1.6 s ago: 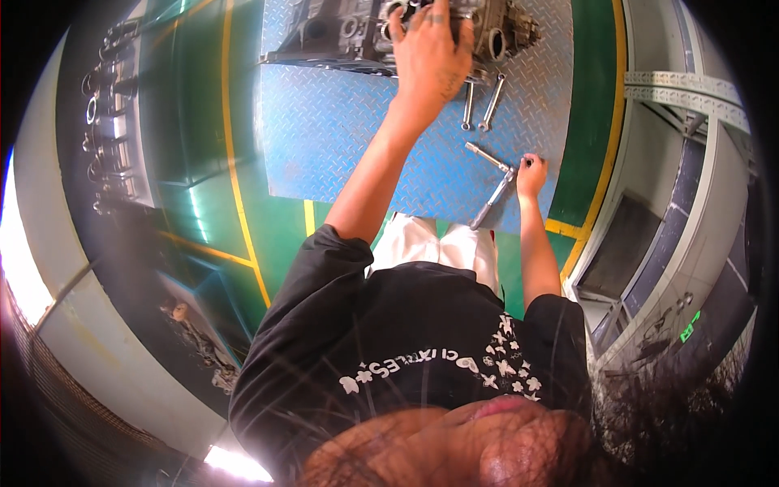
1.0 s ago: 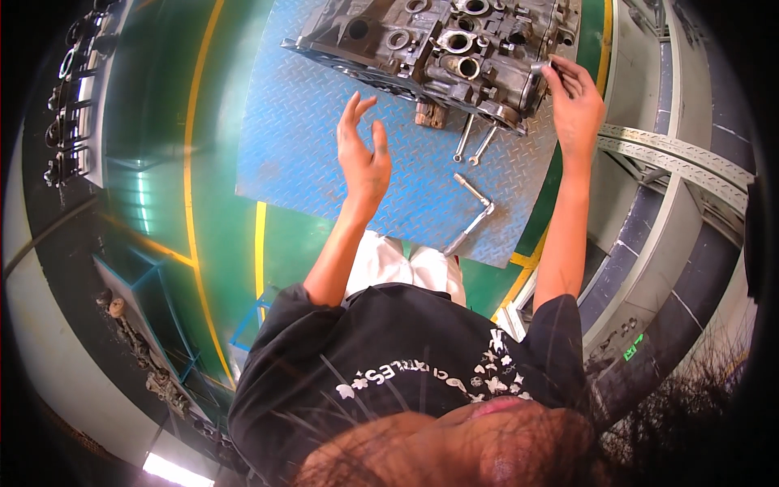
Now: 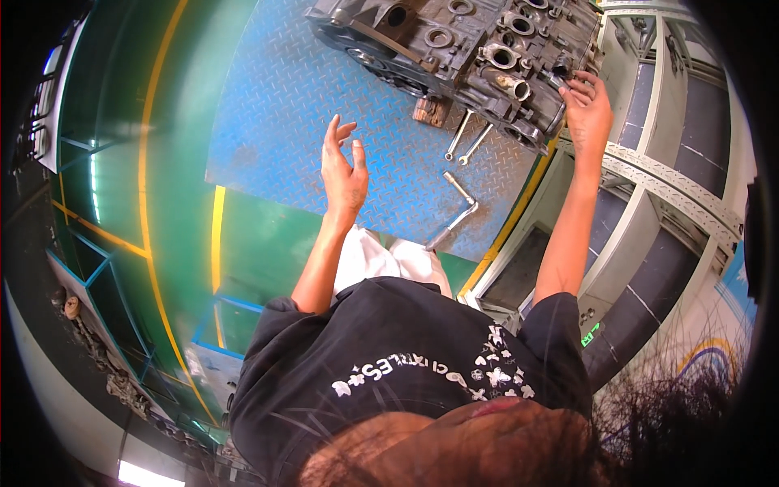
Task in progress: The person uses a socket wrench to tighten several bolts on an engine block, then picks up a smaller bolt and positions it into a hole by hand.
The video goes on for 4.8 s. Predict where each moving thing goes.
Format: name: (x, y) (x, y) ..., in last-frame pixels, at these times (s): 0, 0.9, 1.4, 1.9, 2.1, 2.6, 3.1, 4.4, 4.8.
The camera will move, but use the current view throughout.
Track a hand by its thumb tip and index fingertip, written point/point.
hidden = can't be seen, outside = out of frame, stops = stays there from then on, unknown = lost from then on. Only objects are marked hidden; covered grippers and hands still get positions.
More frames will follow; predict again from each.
small chrome socket: (557, 83) (569, 88) (570, 95) (559, 92) (562, 87) (604, 123) hidden (490, 192) (490, 192)
ratchet wrench with extension: (466, 213) (466, 213) (466, 213) (466, 213) (466, 213) (466, 213) (466, 213) (501, 262) (570, 308)
left hand: (357, 143)/(335, 117) (316, 157)/(296, 146) (297, 138)/(275, 136) (295, 141)/(273, 139) (296, 136)/(274, 134) (286, 170)/(264, 167) (301, 292)/(278, 295) (365, 338)/(365, 337) (379, 308)/(382, 306)
right hand: (562, 86)/(578, 71) (574, 94)/(597, 80) (580, 107)/(597, 99) (564, 104)/(576, 97) (559, 100)/(580, 88) (597, 127)/(605, 124) (480, 181)/(485, 178) (496, 264)/(500, 264) (562, 314)/(556, 312)

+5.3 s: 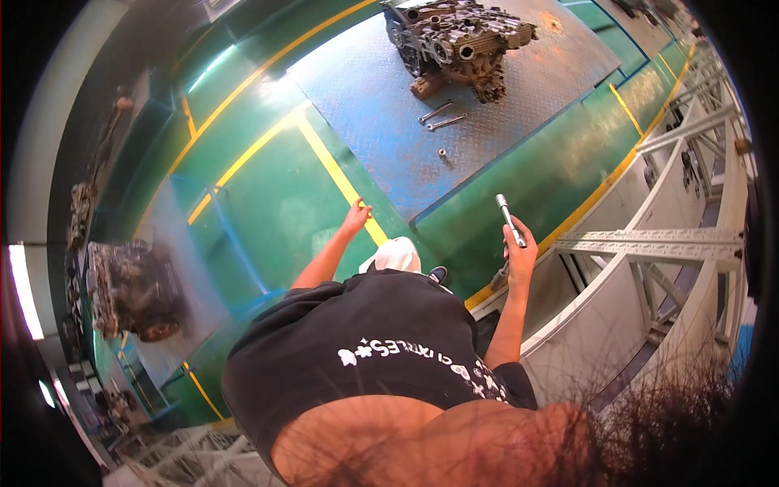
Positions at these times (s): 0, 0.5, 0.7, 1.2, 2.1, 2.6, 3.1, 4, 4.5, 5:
ratchet wrench with extension: (515, 234) (520, 96) (508, 54) (486, 45) (484, 47) (489, 53) (490, 54) (486, 52) (497, 54) (491, 60)
left hand: (366, 207)/(359, 200) (399, 118)/(399, 111) (417, 72)/(413, 65) (425, 51)/(416, 46) (436, 28)/(423, 27) (433, 25)/(419, 28) (433, 26)/(419, 28) (435, 27)/(422, 27) (442, 25)/(432, 18) (495, 38)/(492, 47)
right hand: (506, 225)/(511, 215) (516, 93)/(515, 91) (501, 53)/(501, 51) (480, 46)/(481, 45) (485, 46)/(486, 46) (481, 47)/(491, 51) (485, 54)/(492, 53) (488, 46)/(484, 58) (490, 58)/(499, 50) (485, 69)/(497, 56)

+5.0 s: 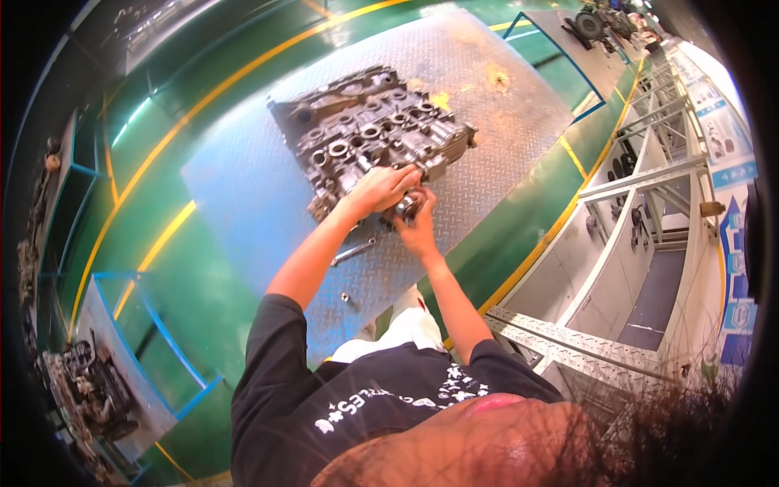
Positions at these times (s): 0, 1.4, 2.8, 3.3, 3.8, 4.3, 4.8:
left hand: (415, 175)/(410, 180) (402, 154)/(404, 176) (416, 181)/(420, 185) (408, 171)/(413, 182) (407, 161)/(415, 178) (405, 174)/(406, 183) (397, 160)/(406, 182)
right hand: (397, 213)/(416, 188) (413, 234)/(416, 222) (425, 215)/(424, 205) (370, 238)/(372, 239) (415, 215)/(422, 213) (445, 193)/(445, 178) (395, 240)/(398, 231)

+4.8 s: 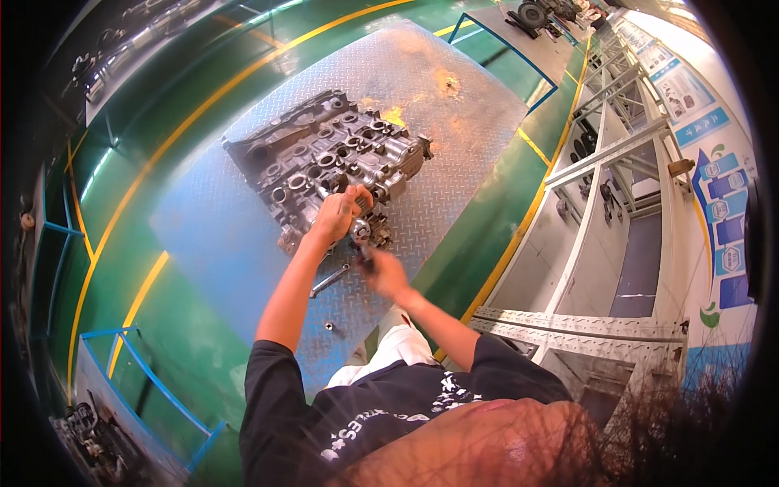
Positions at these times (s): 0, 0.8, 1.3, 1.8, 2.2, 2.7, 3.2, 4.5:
ratchet wrench with extension: (360, 234) (375, 231) (365, 238) (380, 217) (386, 223) (364, 236) (379, 219) (387, 224)
left hand: (355, 187)/(368, 206) (362, 189)/(367, 208) (363, 186)/(373, 204) (361, 179)/(370, 201) (362, 181)/(369, 202) (357, 178)/(369, 198) (358, 176)/(367, 199) (381, 202)/(381, 206)
right hand: (368, 264)/(369, 255) (386, 244)/(384, 233) (350, 276)/(362, 264) (401, 217)/(404, 208) (398, 233)/(397, 226) (340, 278)/(346, 275) (390, 227)/(393, 220) (401, 229)/(402, 219)

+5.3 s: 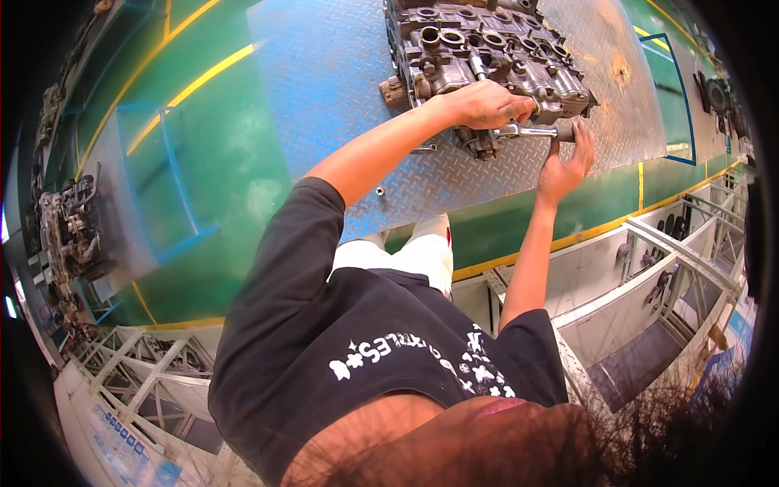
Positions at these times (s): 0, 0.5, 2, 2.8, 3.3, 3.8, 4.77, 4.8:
ratchet wrench with extension: (525, 130) (500, 145) (522, 135) (519, 135) (523, 138) (492, 142) (513, 135) (509, 141)
right hand: (550, 139)/(571, 128) (486, 157)/(500, 152) (558, 144)/(581, 138) (529, 145)/(544, 140) (546, 150)/(562, 145) (450, 155)/(460, 157) (515, 142)/(531, 144) (493, 150)/(508, 156)

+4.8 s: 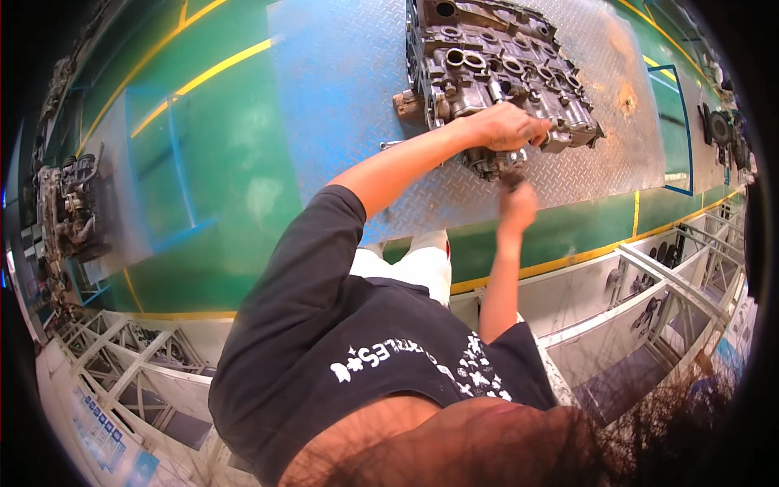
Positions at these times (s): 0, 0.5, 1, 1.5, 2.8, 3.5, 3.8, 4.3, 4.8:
ratchet wrench with extension: (515, 164) (534, 156) (516, 164) (496, 159) (509, 162) (508, 166) (522, 167) (508, 166) (526, 157)
left hand: (546, 121)/(530, 141) (547, 121)/(529, 141) (547, 125)/(527, 143) (547, 123)/(527, 141) (538, 113)/(535, 132) (539, 140)/(534, 144) (543, 133)/(526, 145) stops
right hand: (498, 171)/(512, 178) (546, 164)/(561, 159) (514, 172)/(520, 171) (432, 163)/(429, 165) (478, 175)/(479, 176) (485, 171)/(494, 169) (526, 173)/(537, 168) (498, 177)/(518, 176) (567, 166)/(582, 157)

